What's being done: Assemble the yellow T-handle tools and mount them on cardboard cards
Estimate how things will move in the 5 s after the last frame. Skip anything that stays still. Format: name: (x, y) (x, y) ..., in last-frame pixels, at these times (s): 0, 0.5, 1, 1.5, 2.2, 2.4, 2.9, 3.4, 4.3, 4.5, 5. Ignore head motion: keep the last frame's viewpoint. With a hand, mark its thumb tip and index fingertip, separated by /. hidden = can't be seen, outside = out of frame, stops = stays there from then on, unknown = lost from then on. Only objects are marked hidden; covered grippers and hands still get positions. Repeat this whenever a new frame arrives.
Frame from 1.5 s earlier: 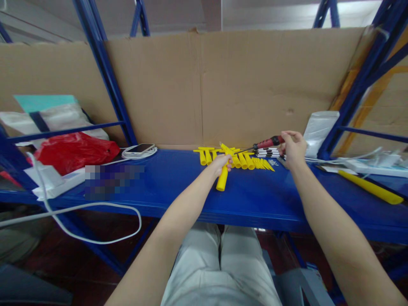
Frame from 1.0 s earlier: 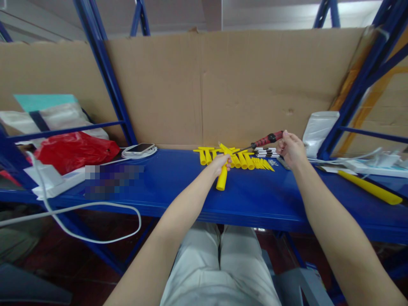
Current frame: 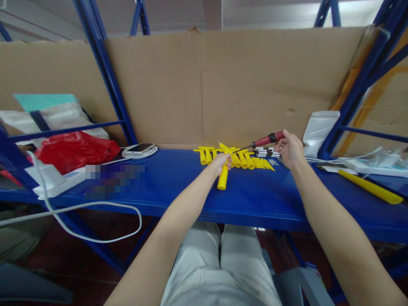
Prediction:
red and black screwdriver: (263, 141) (263, 140) (264, 143) (263, 142) (263, 142) (263, 144) (264, 145) (264, 142) (266, 146) (265, 149) (252, 156)
right hand: (282, 127)/(284, 137) (281, 126)/(282, 136) (285, 125)/(280, 135) (280, 127)/(284, 138) (278, 129)/(283, 140) (277, 130)/(282, 140) (279, 129)/(280, 140) (276, 129)/(281, 139) (280, 131)/(287, 144) (278, 133)/(286, 143) (258, 142)/(267, 149)

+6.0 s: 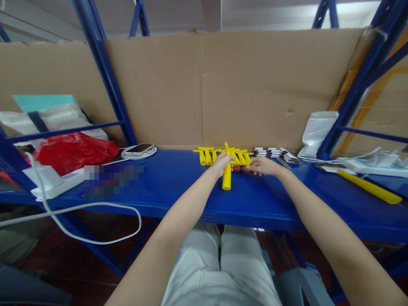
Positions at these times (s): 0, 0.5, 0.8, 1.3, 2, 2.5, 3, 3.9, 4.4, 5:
yellow T-handle scraper: (228, 170) (229, 171) (229, 171) (230, 172) (230, 172) (230, 172) (231, 172) (236, 169) (236, 169) (237, 159)
left hand: (234, 160)/(234, 153) (237, 167)/(236, 153) (237, 166)/(235, 152) (236, 166)/(236, 152) (237, 166)/(236, 153) (239, 166)/(238, 152) (238, 166)/(238, 152) (244, 165)/(246, 149) (243, 163)/(244, 146) (235, 165)/(245, 151)
right hand: (244, 168)/(250, 168) (280, 157)/(276, 156) (284, 165)/(276, 163) (280, 167)/(272, 166) (275, 164)/(273, 165) unknown

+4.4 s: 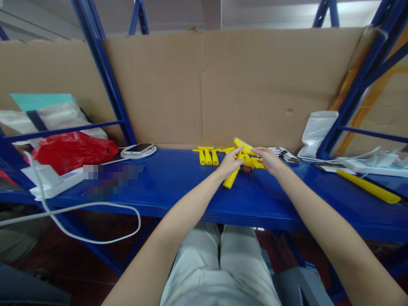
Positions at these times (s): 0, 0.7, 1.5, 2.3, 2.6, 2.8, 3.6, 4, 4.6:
yellow T-handle scraper: (235, 168) (237, 159) (227, 166) (228, 168) (234, 169) (235, 169) (236, 170) (236, 170) (229, 166)
left hand: (243, 162)/(244, 146) (235, 165)/(245, 151) (230, 160)/(235, 143) (234, 163)/(235, 146) (242, 163)/(240, 146) (245, 164)/(243, 147) (246, 168)/(247, 149) (246, 168)/(247, 149) (236, 157)/(228, 146)
right hand: (250, 150)/(252, 150) (247, 150)/(251, 152) (282, 164)/(278, 163) (280, 164)/(277, 164) (270, 154)/(267, 156) (255, 149)/(256, 150) (247, 152)/(251, 153) (247, 151)/(253, 150) (243, 169)/(242, 167)

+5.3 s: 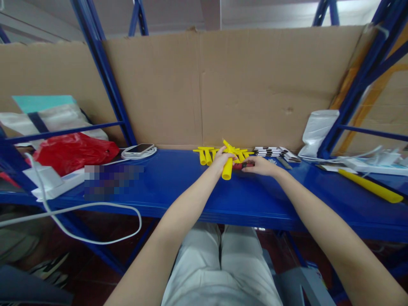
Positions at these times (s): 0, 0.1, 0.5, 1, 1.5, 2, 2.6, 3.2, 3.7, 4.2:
red and black screwdriver: (240, 166) (242, 161) (257, 151) (262, 152) (271, 143) (274, 142) (277, 143) (276, 141) (274, 139) (262, 138)
left hand: (236, 155)/(226, 145) (234, 155)/(225, 144) (234, 158)/(226, 146) (232, 159)/(223, 149) (237, 159)/(230, 148) (241, 163)/(236, 149) (242, 162)/(239, 149) (242, 162)/(238, 148) (241, 162)/(238, 148) (236, 160)/(230, 146)
right hand: (242, 169)/(242, 167) (244, 162)/(246, 162) (261, 137)/(265, 144) (268, 134)/(271, 140) (290, 127)/(290, 135) (296, 127)/(294, 136) (298, 129)/(296, 137) (298, 130)/(298, 136) (296, 126)/(294, 134) (279, 131)/(281, 127)

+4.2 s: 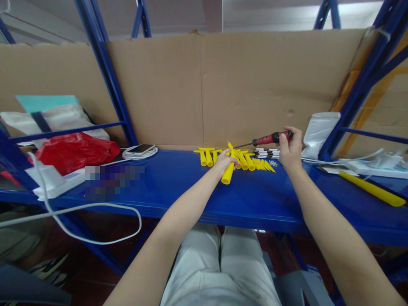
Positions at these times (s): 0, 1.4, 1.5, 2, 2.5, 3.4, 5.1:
right hand: (281, 133)/(283, 129) (284, 127)/(281, 136) (283, 127)/(284, 138) (284, 128)/(281, 136) (285, 128)/(284, 141) unknown

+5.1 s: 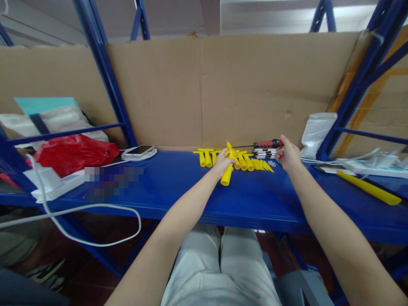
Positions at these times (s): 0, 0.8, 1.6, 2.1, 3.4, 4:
red and black screwdriver: (264, 144) (263, 141) (265, 144) (265, 154) (243, 171) (243, 171)
right hand: (279, 133)/(284, 143) (274, 133)/(280, 139) (278, 132)/(285, 142) (273, 139)/(280, 142) (243, 167)/(248, 170) (245, 167)/(249, 171)

